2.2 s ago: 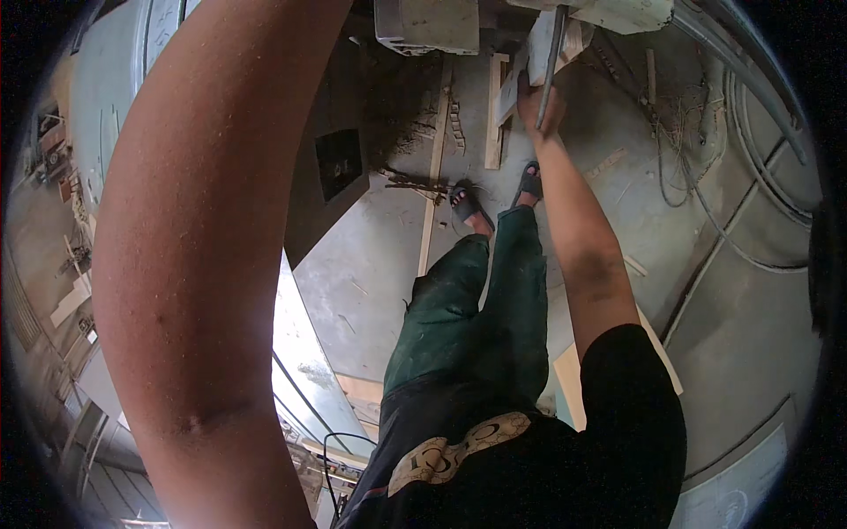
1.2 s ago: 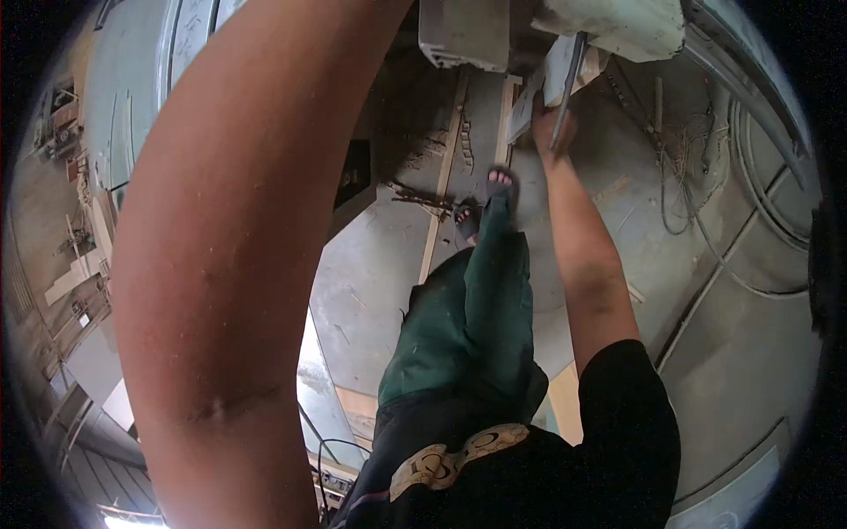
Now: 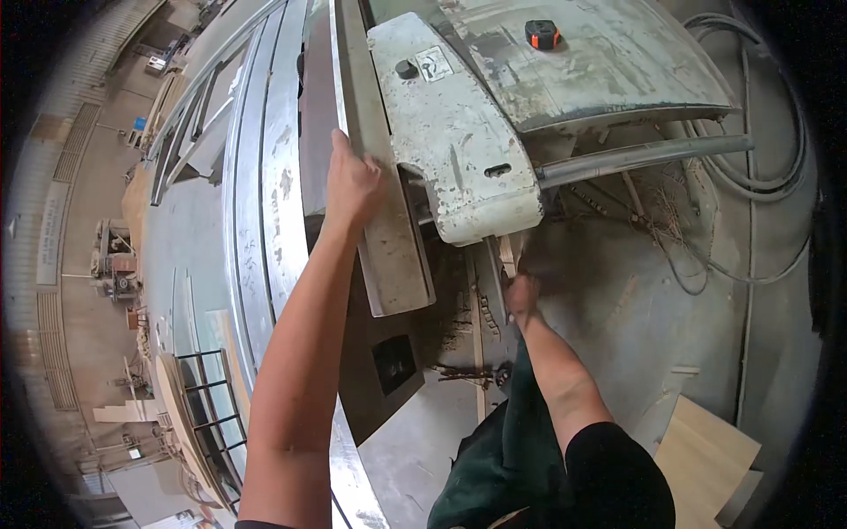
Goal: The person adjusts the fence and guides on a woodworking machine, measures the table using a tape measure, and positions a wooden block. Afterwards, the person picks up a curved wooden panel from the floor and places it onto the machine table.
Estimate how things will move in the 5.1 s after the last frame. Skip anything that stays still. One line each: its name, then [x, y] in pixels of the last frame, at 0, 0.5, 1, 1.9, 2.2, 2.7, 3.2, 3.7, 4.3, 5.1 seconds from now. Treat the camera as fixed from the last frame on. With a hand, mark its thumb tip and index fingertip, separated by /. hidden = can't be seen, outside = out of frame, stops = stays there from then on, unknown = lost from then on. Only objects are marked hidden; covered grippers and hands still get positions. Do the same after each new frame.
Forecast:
right hand: [505, 276]/[510, 269] [499, 271]/[510, 273] [501, 269]/[514, 271] [654, 315]/[645, 305] [547, 425]/[540, 411] outside outside outside outside outside

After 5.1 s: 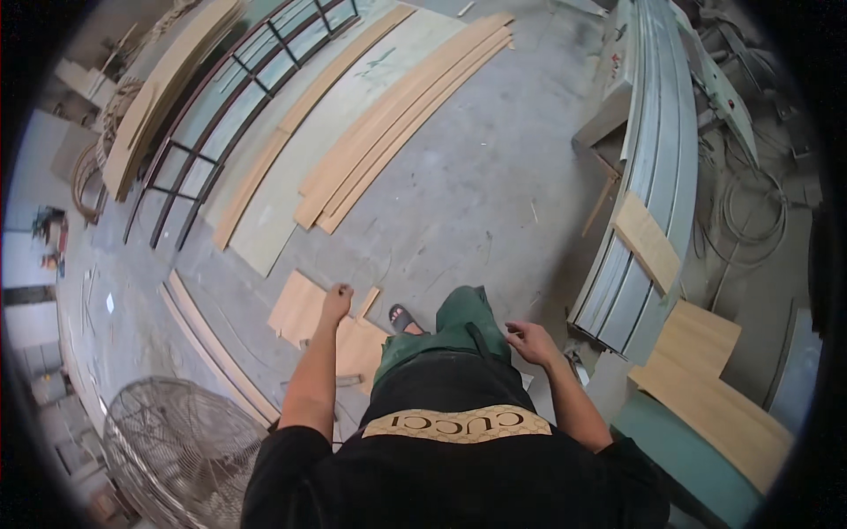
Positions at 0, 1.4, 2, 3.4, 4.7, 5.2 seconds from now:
left hand: [353, 289]/[350, 290] [429, 83]/[417, 94] [488, 41]/[478, 50] outside [547, 64]/[542, 65] [501, 59]/[494, 67]
right hand: [508, 336]/[510, 324] [541, 97]/[548, 110] [576, 50]/[585, 57] [574, 46]/[571, 55] [534, 95]/[525, 102] [568, 121]/[565, 129]

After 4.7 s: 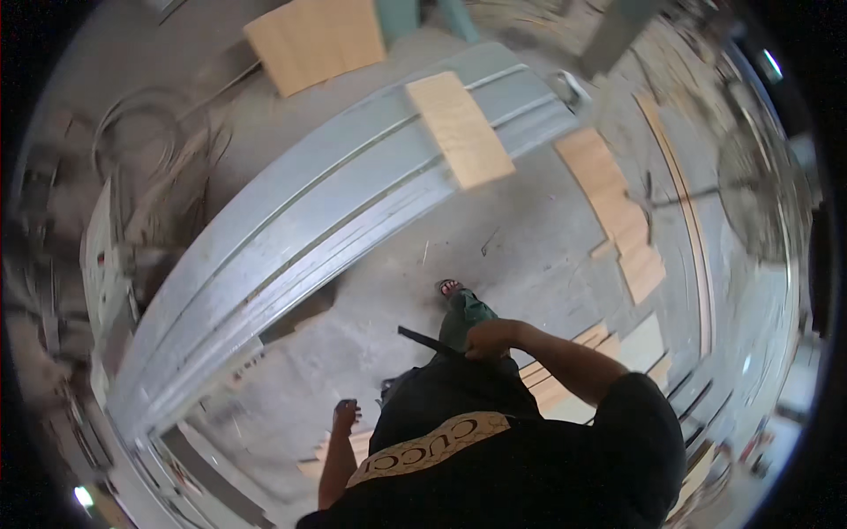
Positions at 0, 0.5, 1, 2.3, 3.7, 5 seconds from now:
long light wood-veneer panel: [562, 386] [562, 386] [562, 386] [435, 436] [442, 427] [405, 502]
left hand: [353, 397]/[355, 399] [454, 420]/[456, 413] [481, 449]/[497, 444] [449, 410]/[450, 431] [455, 414]/[456, 395] [425, 490]/[416, 494]
right hand: [471, 360]/[480, 357] [466, 312]/[478, 303] [404, 406]/[404, 391] [383, 436]/[402, 448] [407, 444]/[412, 450] [361, 510]/[373, 513]

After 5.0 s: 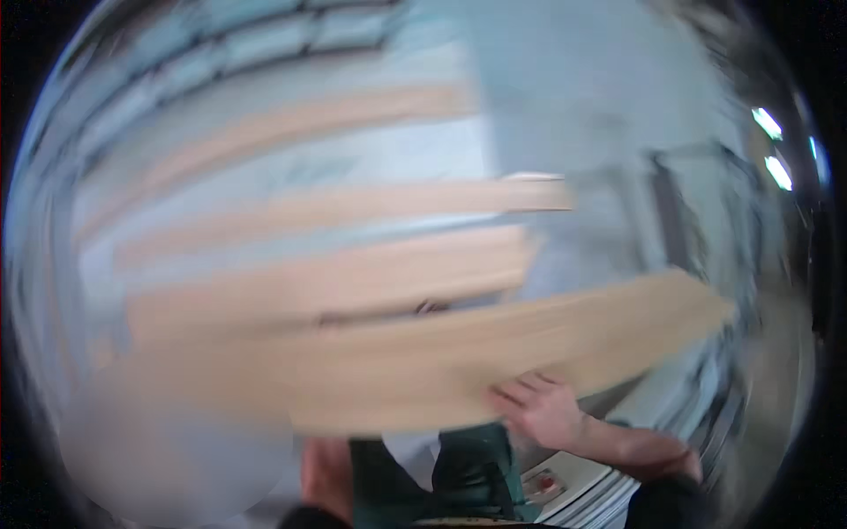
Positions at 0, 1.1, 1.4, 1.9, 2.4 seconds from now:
long light wood-veneer panel: [423, 370] outside outside outside [626, 502]
left hand: [383, 282]/[406, 274] [681, 411]/[660, 429] [656, 440]/[639, 453] [676, 490]/[661, 478] [661, 453]/[650, 439]
right hand: [521, 403]/[508, 376] outside outside outside outside

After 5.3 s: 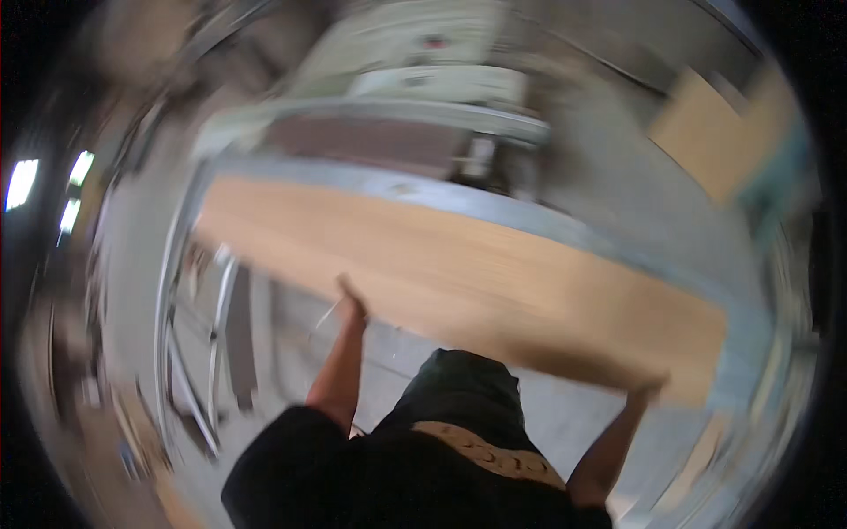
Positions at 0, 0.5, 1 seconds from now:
long light wood-veneer panel: [457, 278] [440, 272] [495, 287]
left hand: [314, 288]/[328, 298] [353, 286]/[368, 305] [419, 306]/[427, 323]
right hand: [636, 354]/[646, 344] [678, 356]/[663, 378] [693, 364]/[700, 374]

